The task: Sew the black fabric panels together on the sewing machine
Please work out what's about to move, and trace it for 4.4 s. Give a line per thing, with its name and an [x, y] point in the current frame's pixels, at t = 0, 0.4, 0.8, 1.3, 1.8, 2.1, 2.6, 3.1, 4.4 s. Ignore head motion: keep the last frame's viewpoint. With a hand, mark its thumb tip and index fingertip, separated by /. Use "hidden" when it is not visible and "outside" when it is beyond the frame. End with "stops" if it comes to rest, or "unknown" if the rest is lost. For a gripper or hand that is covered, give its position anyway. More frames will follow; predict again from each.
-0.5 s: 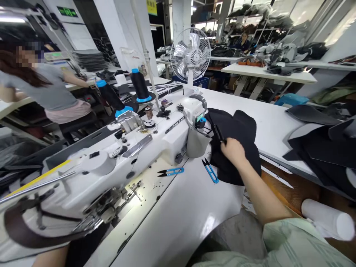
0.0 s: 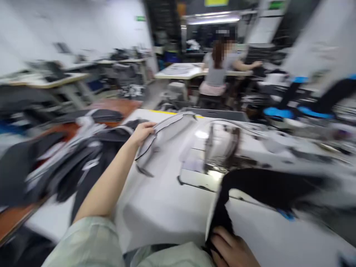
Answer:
black fabric panel with grey backing and sewn strips: [164, 137] [102, 178] outside outside hidden hidden hidden hidden hidden
black fabric panel with grey backing: [250, 189] [166, 184] [149, 192] [150, 210] [161, 209] [159, 205] [167, 196] [170, 194] [174, 193]
curved black and grey fabric strip: [129, 139] [129, 139] [132, 153] [153, 150] [166, 192] [166, 190] [172, 202] [172, 204] [175, 205]
right hand: [219, 251]/[213, 249] [160, 194]/[160, 203] [184, 191]/[168, 184] [187, 206]/[171, 200] [183, 214]/[171, 198] [181, 209]/[173, 198] [184, 209]/[176, 197] [184, 209]/[177, 201] [186, 211]/[183, 195]

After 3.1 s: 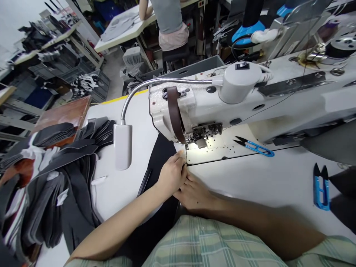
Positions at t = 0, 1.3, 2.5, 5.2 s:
black fabric panel with grey backing: [156, 189] [160, 187] [161, 182] [135, 197]
curved black and grey fabric strip: [162, 197] [166, 195] [165, 204] [146, 189]
left hand: [183, 164]/[185, 166] [185, 163]/[188, 166] [183, 165]/[187, 162] [162, 151]/[166, 144]
right hand: [177, 195]/[168, 190] [179, 195]/[172, 181] [179, 193]/[169, 182] unknown

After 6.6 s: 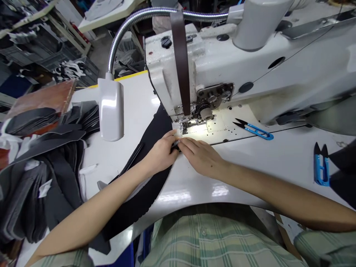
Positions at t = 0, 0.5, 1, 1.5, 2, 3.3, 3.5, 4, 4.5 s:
black fabric panel with grey backing: [142, 174] [147, 178] [148, 176] [149, 180] [153, 186] [156, 176] [155, 176] [156, 170] [157, 166]
curved black and grey fabric strip: [145, 182] [144, 175] [139, 178] [139, 179] [170, 193] [165, 191] [162, 191] [164, 191] [168, 188]
left hand: [174, 149]/[181, 142] [173, 124]/[172, 125] unknown
right hand: [189, 152]/[178, 147] [176, 159]/[169, 156] [175, 161]/[170, 159] [170, 174]/[171, 165] [185, 168]/[181, 166] [182, 173]/[176, 166] [182, 173]/[177, 166] [182, 178]/[175, 169] [183, 176]/[179, 168]

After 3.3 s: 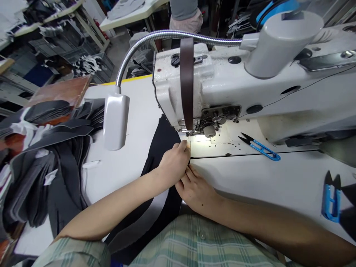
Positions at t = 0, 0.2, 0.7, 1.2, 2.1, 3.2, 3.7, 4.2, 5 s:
black fabric panel with grey backing: [153, 182] [152, 181] [154, 176] [156, 171] [158, 165] [159, 148] [159, 138] [158, 129] [154, 120]
curved black and grey fabric strip: [160, 199] [157, 198] [160, 198] [163, 196] [166, 183] [176, 156] [176, 144] [177, 139] [173, 132]
left hand: [179, 157]/[187, 154] [179, 158]/[187, 152] [180, 162]/[186, 155] [180, 157]/[186, 145] [179, 147]/[183, 145] [179, 154]/[185, 151] [179, 153]/[184, 150] [179, 153]/[184, 146] [178, 140]/[181, 147]
right hand: [179, 183]/[175, 174] [180, 182]/[175, 174] [179, 187]/[173, 176] [180, 185]/[177, 176] [186, 177]/[181, 163] [172, 184]/[165, 174] [176, 180]/[169, 169] [179, 177]/[176, 166] [164, 187]/[165, 167]

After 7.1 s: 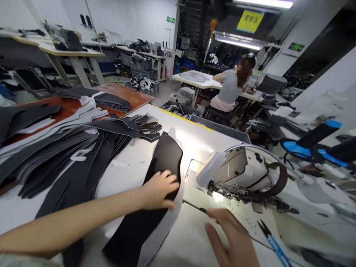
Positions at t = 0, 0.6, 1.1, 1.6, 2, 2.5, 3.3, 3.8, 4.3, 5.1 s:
black fabric panel with grey backing: [147, 200] [147, 221] [159, 212] [158, 213] [158, 212] [162, 208] [163, 205] [165, 204] [165, 205] [165, 208]
curved black and grey fabric strip: [170, 217] [176, 226] [183, 218] [184, 213] [183, 210] [184, 209] [183, 205] [184, 203] [184, 204] [184, 207]
left hand: [177, 203]/[176, 186] [180, 176]/[181, 174] [187, 188]/[188, 168] [189, 190]/[188, 168] [188, 189]/[189, 168] [188, 189]/[190, 167] [189, 188]/[189, 166] stops

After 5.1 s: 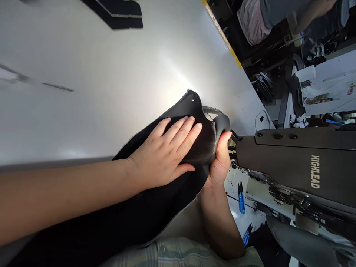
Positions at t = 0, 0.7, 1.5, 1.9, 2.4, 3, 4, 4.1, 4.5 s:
black fabric panel with grey backing: [147, 194] [128, 195] [87, 205] [97, 185] [87, 213] [100, 249] [128, 255] [129, 258] outside
curved black and grey fabric strip: [184, 197] [158, 245] [149, 243] [159, 194] [154, 216] [145, 254] [155, 262] [157, 260] [161, 262]
curved black and grey fabric strip: hidden hidden hidden hidden hidden [119, 138] [119, 143] [121, 142] [129, 141]
left hand: [191, 163]/[199, 128] [194, 186]/[205, 162] unknown

